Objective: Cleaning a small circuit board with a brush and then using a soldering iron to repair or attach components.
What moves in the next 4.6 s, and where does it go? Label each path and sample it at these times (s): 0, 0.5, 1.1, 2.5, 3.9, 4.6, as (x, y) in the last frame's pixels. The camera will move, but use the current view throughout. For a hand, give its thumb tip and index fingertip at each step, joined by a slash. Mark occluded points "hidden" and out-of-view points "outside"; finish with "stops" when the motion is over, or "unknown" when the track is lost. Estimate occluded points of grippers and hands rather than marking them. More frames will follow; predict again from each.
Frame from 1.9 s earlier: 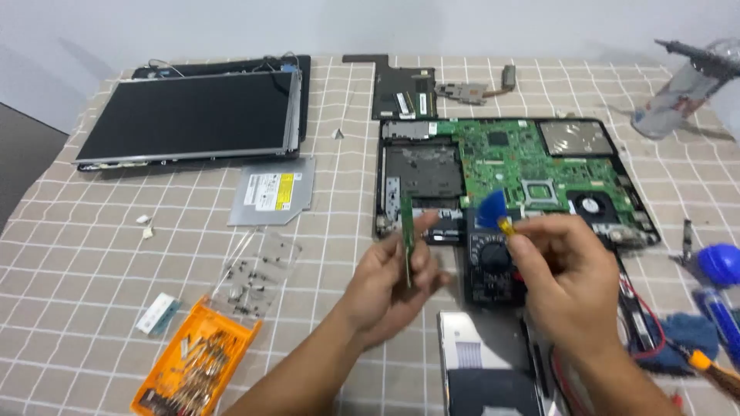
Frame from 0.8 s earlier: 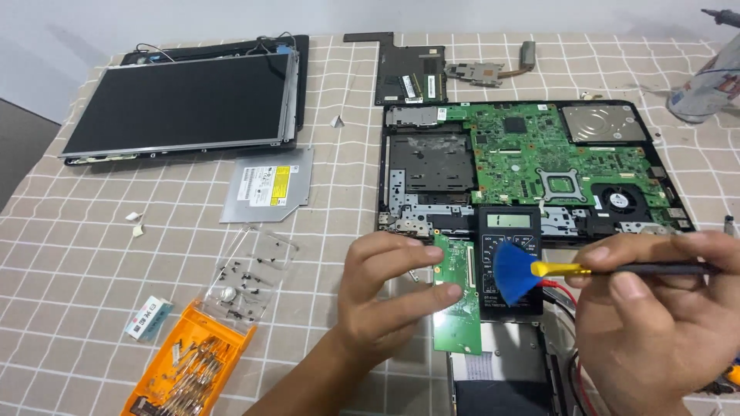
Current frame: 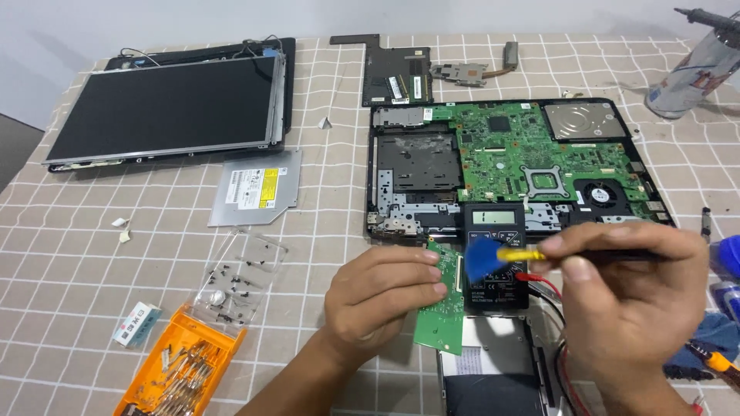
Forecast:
small green circuit board: (443, 299) (441, 302) (438, 298) (429, 277) (440, 270) (440, 273)
blue-bristled brush with yellow and black handle: (561, 254) (531, 256) (542, 276) (538, 223) (552, 240) (521, 234)
left hand: (435, 288)/(443, 287) (431, 294)/(443, 284) (431, 290)/(442, 283) (437, 280)/(431, 266) (436, 277)/(427, 235) (436, 277)/(430, 238)
right hand: (574, 251)/(621, 240) (542, 266)/(574, 251) (561, 274)/(603, 263) (553, 223)/(576, 209) (584, 236)/(589, 223) (526, 239)/(517, 228)

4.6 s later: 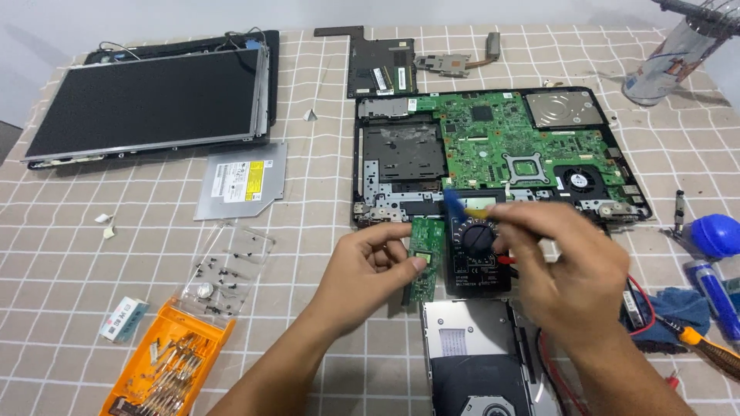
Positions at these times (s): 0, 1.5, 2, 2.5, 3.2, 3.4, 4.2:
small green circuit board: (425, 259) (410, 234) (406, 233) (395, 241) (400, 252) (402, 253) (385, 228)
blue-bristled brush with yellow and black handle: (499, 216) (475, 288) (480, 276) (503, 255) (503, 246) (517, 243) (581, 176)
left hand: (421, 262)/(416, 226) (402, 235)/(394, 218) (400, 231)/(391, 219) (391, 227)/(383, 221) (384, 244)/(383, 241) (384, 245)/(383, 242) (377, 218)/(371, 206)
right hand: (504, 221)/(496, 210) (478, 304)/(466, 273) (502, 301)/(487, 272) (538, 269)/(524, 245) (550, 270)/(534, 259) (570, 264)/(560, 254) (642, 201)/(615, 189)

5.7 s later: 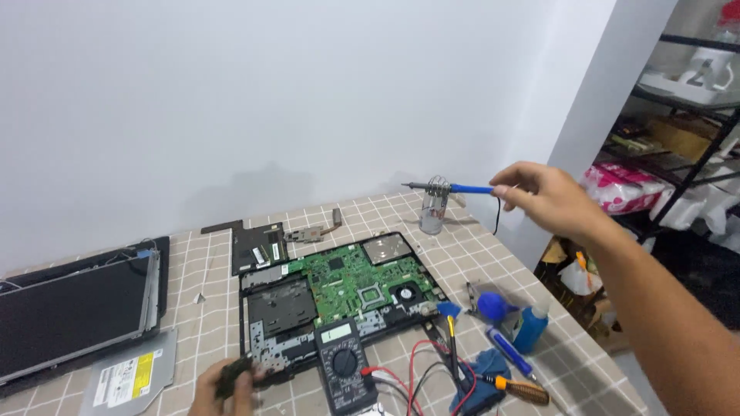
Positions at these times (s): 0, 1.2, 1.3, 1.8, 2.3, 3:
small green circuit board: (235, 376) (205, 379) (207, 377) (209, 376) (203, 382) (232, 377)
soldering iron with blue handle: (459, 188) (468, 185) (470, 183) (483, 177) (507, 171) (457, 196)
left hand: (249, 371)/(241, 363) (221, 373)/(219, 374) (225, 371)/(224, 373) (220, 373)/(197, 359) (226, 367)/(189, 362) (244, 379)/(225, 355)
right hand: (496, 190)/(491, 188) (480, 193)/(483, 186) (483, 189)/(485, 183) (498, 179)/(500, 174) (523, 173)/(526, 167) (480, 206)/(483, 207)

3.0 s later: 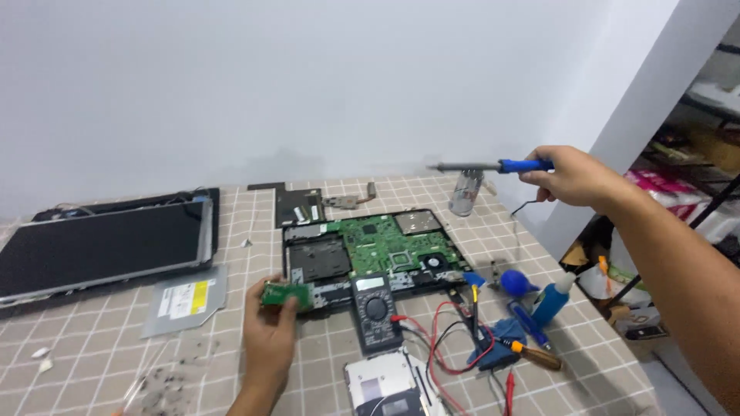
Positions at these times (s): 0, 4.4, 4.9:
small green circuit board: (286, 297) (306, 296) (306, 296)
left hand: (295, 300)/(280, 279) (305, 299)/(299, 284) (305, 299)/(299, 285)

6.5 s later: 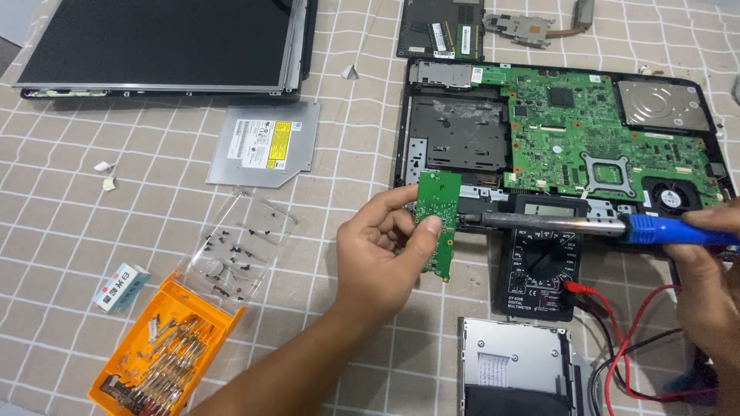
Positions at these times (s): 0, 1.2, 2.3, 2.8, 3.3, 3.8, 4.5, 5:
small green circuit board: (436, 220) (435, 218) (429, 214) (429, 210) (415, 207) stops
soldering iron with blue handle: (619, 228) (612, 226) hidden (660, 214) (644, 216) stops
left hand: (435, 224)/(426, 190) (433, 223)/(425, 186) (426, 217)/(412, 192) (425, 215)/(408, 186) (412, 209)/(385, 206) (415, 215)/(387, 205) stops

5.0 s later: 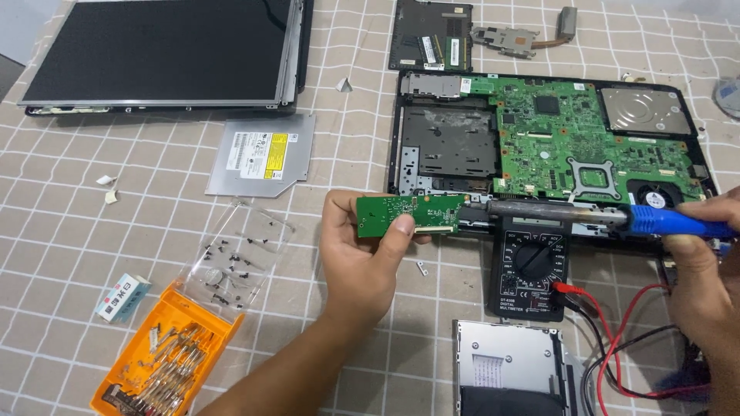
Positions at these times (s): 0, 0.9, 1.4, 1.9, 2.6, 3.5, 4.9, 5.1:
small green circuit board: (408, 215) (411, 215) (411, 215) (411, 214) (411, 214) (414, 217) (431, 213) (426, 198)
soldering iron with blue handle: (622, 218) (618, 218) (615, 219) (617, 217) (617, 217) (620, 219) (660, 214) hidden
left hand: (408, 221)/(378, 213) (411, 224)/(381, 214) (411, 224)/(380, 215) (411, 223)/(381, 215) (410, 222)/(381, 214) (414, 225)/(385, 214) (413, 215)/(421, 202) (416, 212)/(405, 193)
right hand: (682, 230)/(688, 209) (679, 224)/(679, 201) (678, 223)/(666, 213) (674, 225)/(681, 204) (670, 223)/(681, 202) (681, 219)/(671, 214) (736, 222)/(724, 205) unknown

